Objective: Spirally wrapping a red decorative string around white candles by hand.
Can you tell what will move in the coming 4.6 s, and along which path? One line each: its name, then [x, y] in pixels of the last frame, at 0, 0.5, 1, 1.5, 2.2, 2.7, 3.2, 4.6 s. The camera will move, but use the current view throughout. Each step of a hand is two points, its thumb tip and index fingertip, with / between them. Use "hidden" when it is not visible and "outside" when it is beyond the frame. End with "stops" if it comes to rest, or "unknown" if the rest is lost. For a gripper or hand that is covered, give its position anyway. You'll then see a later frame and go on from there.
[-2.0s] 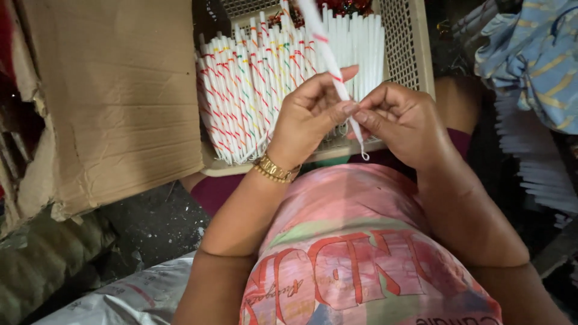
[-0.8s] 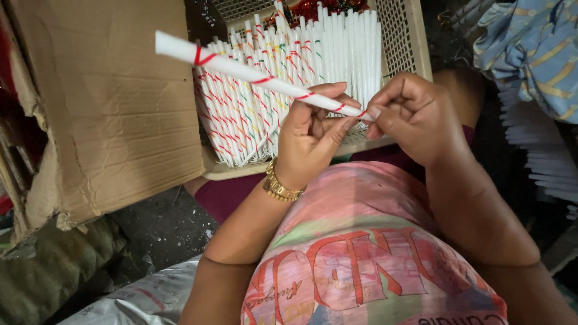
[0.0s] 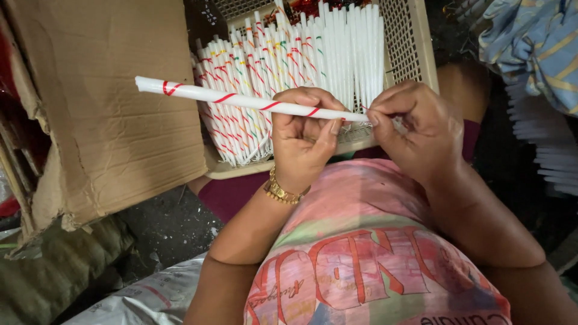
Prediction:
white taper candle with red spiral: [259, 104] [260, 84] [260, 94] [285, 74] hidden hidden hidden hidden
white taper candle: hidden hidden hidden hidden [381, 65] [352, 77] [346, 81] [370, 111]
red decorative string: hidden hidden [376, 114] [429, 102] [462, 72] [427, 75] [383, 94] [384, 100]
left hand: [338, 120]/[313, 102] [339, 115]/[318, 94] [345, 116]/[347, 102] [320, 108]/[319, 105] [384, 86]/[372, 70] [347, 101]/[347, 92] [339, 93]/[344, 70] [385, 115]/[384, 78]
right hand: [375, 110]/[379, 107] [367, 113]/[369, 117] [364, 106]/[369, 111] [448, 61]/[456, 68] [470, 73]/[473, 81] [435, 79]/[435, 77] [383, 95]/[387, 89] [385, 96]/[397, 93]

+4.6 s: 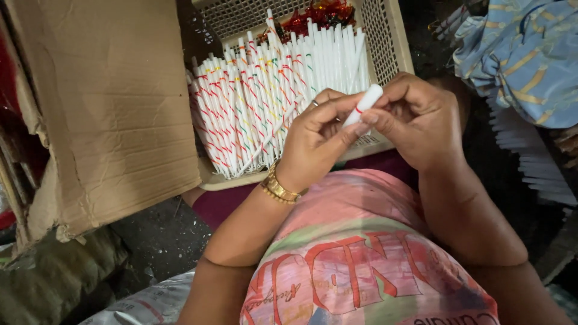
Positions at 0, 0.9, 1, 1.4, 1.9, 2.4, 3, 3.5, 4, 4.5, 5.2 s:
white taper candle: [349, 122] [336, 130] [325, 129] [294, 119] [303, 94] [293, 87] [302, 107] [298, 124] [291, 128] [286, 126] [297, 130]
red decorative string: [360, 111] [354, 98] [354, 101] [286, 108] [289, 72] [272, 66] [300, 104] [298, 124] [291, 128] [288, 126] [301, 131]
left hand: [362, 125]/[359, 91] [338, 107]/[350, 82] [331, 98]/[343, 80] [271, 56]/[276, 29] [296, 89]/[290, 61] [298, 96]/[292, 60] [319, 125]/[318, 89] [321, 133]/[317, 109] [317, 140]/[310, 116] [318, 137]/[301, 116] [317, 134]/[315, 121]
right hand: [361, 107]/[373, 104] [365, 99]/[362, 102] [364, 99]/[362, 101] [314, 134]/[315, 138] [325, 123]/[328, 128] [330, 115]/[333, 118] [330, 121]/[330, 105] [334, 118]/[334, 123] [344, 131]/[348, 129] [340, 130]/[343, 136] [334, 125]/[339, 132]

